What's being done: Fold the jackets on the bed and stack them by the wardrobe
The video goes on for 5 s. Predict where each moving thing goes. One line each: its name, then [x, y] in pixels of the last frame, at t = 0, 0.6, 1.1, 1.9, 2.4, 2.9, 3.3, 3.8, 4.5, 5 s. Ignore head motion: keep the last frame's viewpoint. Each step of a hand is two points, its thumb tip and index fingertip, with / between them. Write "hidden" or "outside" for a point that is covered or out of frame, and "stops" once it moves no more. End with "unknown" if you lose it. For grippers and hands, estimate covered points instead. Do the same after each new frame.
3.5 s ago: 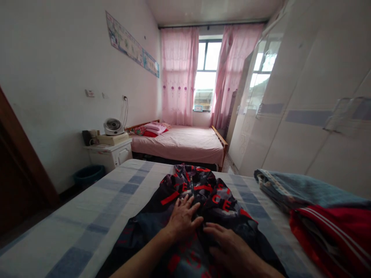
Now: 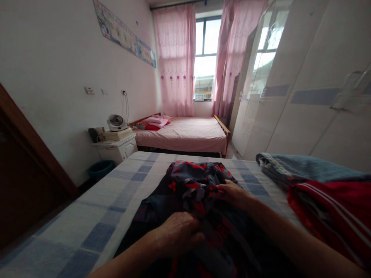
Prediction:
black jacket with red print: [200, 220] [206, 236] [202, 236] [196, 217] [196, 260] outside outside outside [207, 214] [202, 214]
right hand: [215, 184]/[216, 182] [220, 172]/[218, 169] [222, 209]/[215, 199] [206, 172]/[207, 168] [227, 202]/[220, 200] outside [289, 262]/[288, 242] [272, 246]/[275, 229] [268, 190]/[264, 174] [248, 177]/[248, 182]

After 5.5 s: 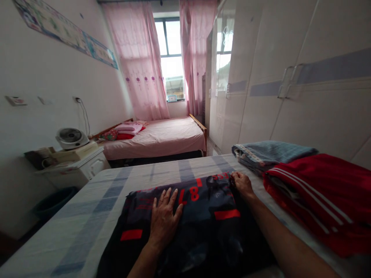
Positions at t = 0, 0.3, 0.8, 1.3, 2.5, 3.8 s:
black jacket with red print: [188, 228] [188, 230] [186, 232] [186, 233] [186, 232] [232, 225]
left hand: [180, 203]/[178, 189] [180, 204]/[178, 190] [180, 204]/[177, 190] [180, 204]/[177, 190] [129, 229]/[123, 229] [251, 201]/[245, 187]
right hand: [233, 172]/[229, 176] [234, 171]/[230, 177] [234, 203]/[238, 210] [231, 244]/[231, 251] [174, 193]/[178, 180] [247, 194]/[234, 196]

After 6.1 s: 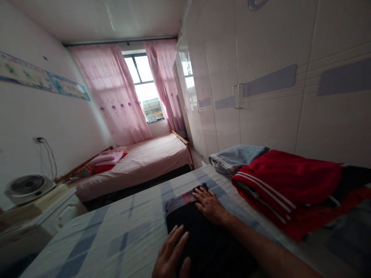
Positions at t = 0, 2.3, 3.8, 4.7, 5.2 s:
black jacket with red print: [203, 232] [231, 157] stops
left hand: [186, 260]/[190, 240] [190, 265]/[192, 247] [193, 265]/[195, 244] [188, 256]/[191, 241] [191, 264]/[194, 244]
right hand: [196, 205]/[192, 195] [236, 147]/[241, 143] [185, 251]/[178, 247] stops

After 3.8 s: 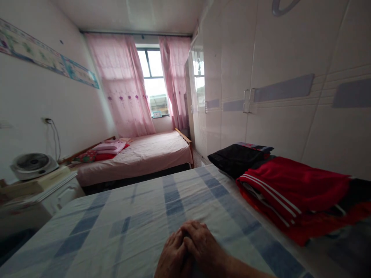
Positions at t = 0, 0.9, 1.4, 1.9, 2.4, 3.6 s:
left hand: [192, 254]/[196, 235] [186, 246]/[191, 232] [190, 252]/[194, 235] stops

